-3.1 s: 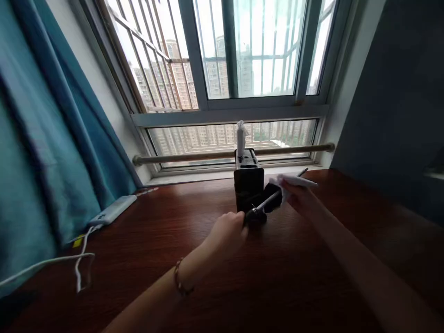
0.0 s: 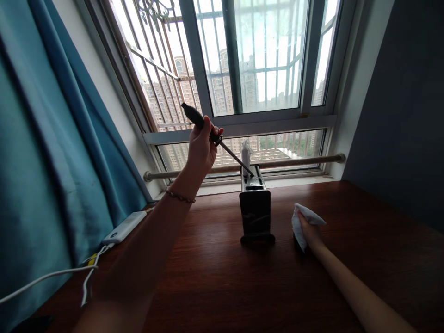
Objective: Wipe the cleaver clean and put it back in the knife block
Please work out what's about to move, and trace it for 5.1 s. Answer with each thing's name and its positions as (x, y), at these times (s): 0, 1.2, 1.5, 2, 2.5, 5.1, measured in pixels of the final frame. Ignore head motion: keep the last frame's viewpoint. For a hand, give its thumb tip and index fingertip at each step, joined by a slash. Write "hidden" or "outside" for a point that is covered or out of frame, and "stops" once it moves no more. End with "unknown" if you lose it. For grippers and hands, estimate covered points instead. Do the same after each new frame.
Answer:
black-handled honing steel: (217, 139) (251, 158) (253, 163) stops
cleaver with white-wrapped handle: (246, 157) (246, 157) (246, 157) (246, 157) (244, 159) (178, 213)
white and black cleaning cloth: hidden (302, 224) (301, 224) (301, 224) (301, 225) (306, 257)
left hand: (212, 118)/(211, 126) (259, 154)/(253, 152) (258, 162)/(252, 156) (254, 170)/(252, 152) (248, 160)/(248, 154) (142, 218)/(130, 202)

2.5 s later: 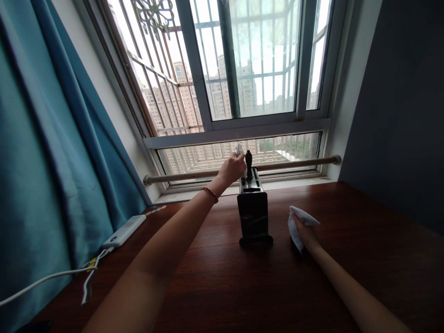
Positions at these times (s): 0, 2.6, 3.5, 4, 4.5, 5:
cleaver with white-wrapped handle: (240, 162) (174, 215) outside (271, 294) (270, 280) (273, 277)
white and black cleaning cloth: (298, 226) (300, 257) (305, 274) (302, 269) (307, 288) (310, 286)
left hand: (245, 163)/(245, 157) (143, 218)/(132, 204) (241, 299)/(235, 268) (262, 317)/(269, 312) (270, 324)/(266, 312) (272, 324)/(266, 310)
right hand: (293, 216)/(295, 217) (320, 238)/(290, 232) (292, 269)/(301, 260) (294, 273)/(296, 259) (303, 266)/(289, 259) (324, 261)/(302, 258)

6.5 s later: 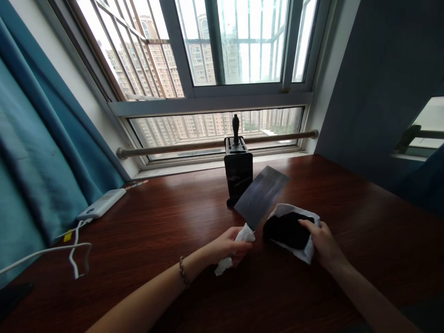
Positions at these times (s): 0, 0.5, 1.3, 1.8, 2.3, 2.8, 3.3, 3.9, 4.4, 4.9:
cleaver with white-wrapped handle: (254, 216) (256, 215) (262, 218) (260, 220) (256, 220) (254, 235) (255, 225) (256, 224) (256, 235) (253, 240)
white and black cleaning cloth: (291, 230) (277, 223) (280, 212) (301, 192) (289, 205) (265, 213) (276, 219) (276, 203) (265, 214) (261, 216)
left hand: (253, 247)/(250, 241) (256, 252)/(255, 246) (259, 250)/(258, 244) (258, 252)/(258, 246) (256, 252)/(255, 246) (257, 254)/(257, 250) (256, 255)/(257, 251) (256, 255)/(255, 251) stops
right hand: (297, 219)/(296, 221) (282, 234)/(281, 223) (271, 213)/(272, 208) (291, 191)/(295, 188) (288, 209)/(285, 206) (284, 212)/(276, 200) (282, 206)/(289, 202) (269, 219)/(265, 201) (264, 231)/(257, 210) (260, 241)/(251, 219)

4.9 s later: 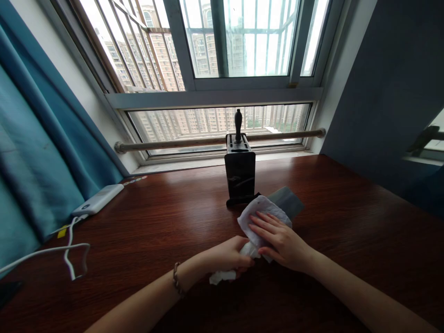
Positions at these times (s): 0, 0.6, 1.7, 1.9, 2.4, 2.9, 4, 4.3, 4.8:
cleaver with white-wrapped handle: (253, 247) (260, 234) (260, 227) (259, 226) (260, 227) (258, 225) (259, 225) (259, 226) (254, 224)
white and black cleaning cloth: (262, 221) (290, 202) (303, 207) (301, 206) (296, 205) (285, 210) (291, 212) (303, 200) (300, 200)
left hand: (253, 266)/(255, 259) (253, 270)/(256, 262) (256, 265)/(257, 258) (256, 264)/(256, 257) (257, 265)/(259, 259) (255, 261)/(256, 255) (256, 263)/(255, 257) (256, 265)/(258, 258) (235, 254)/(240, 250)
right hand: (261, 249)/(251, 224) (288, 201)/(290, 186) (306, 197)/(301, 197) unknown

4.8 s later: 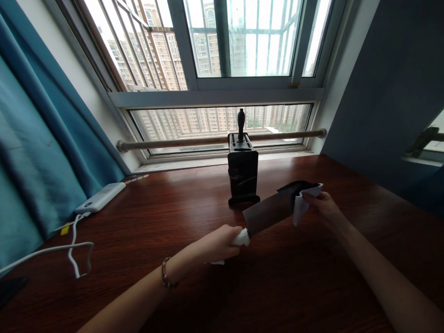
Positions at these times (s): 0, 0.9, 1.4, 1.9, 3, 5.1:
cleaver with white-wrapped handle: (257, 222) (262, 212) (264, 214) hidden hidden hidden
white and black cleaning cloth: (302, 198) (258, 239) (256, 238) (257, 238) (258, 249) (258, 249)
left hand: (238, 251)/(243, 247) (238, 256)/(240, 255) (240, 261)/(240, 257) unknown
right hand: (303, 195)/(304, 192) (266, 250)/(252, 241) (265, 251)/(251, 233) (269, 253)/(252, 236) (281, 248)/(281, 237) (296, 257)/(291, 247)

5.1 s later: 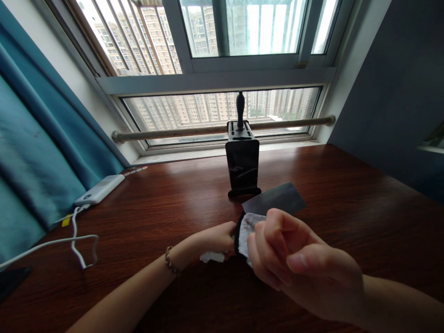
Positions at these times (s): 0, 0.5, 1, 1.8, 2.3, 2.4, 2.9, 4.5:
cleaver with white-wrapped handle: hidden hidden hidden (265, 205) (265, 205) (264, 207) (272, 196) (259, 223)
white and black cleaning cloth: (248, 235) (248, 235) (248, 235) (259, 242) (258, 234) (262, 236) (268, 222) (290, 205)
right hand: (301, 275)/(295, 258) (296, 260)/(295, 253) (259, 261)/(252, 255) (249, 261)/(244, 222) (261, 250)/(245, 224) (269, 229)/(257, 213) (251, 260)/(246, 221) (289, 198)/(282, 199)

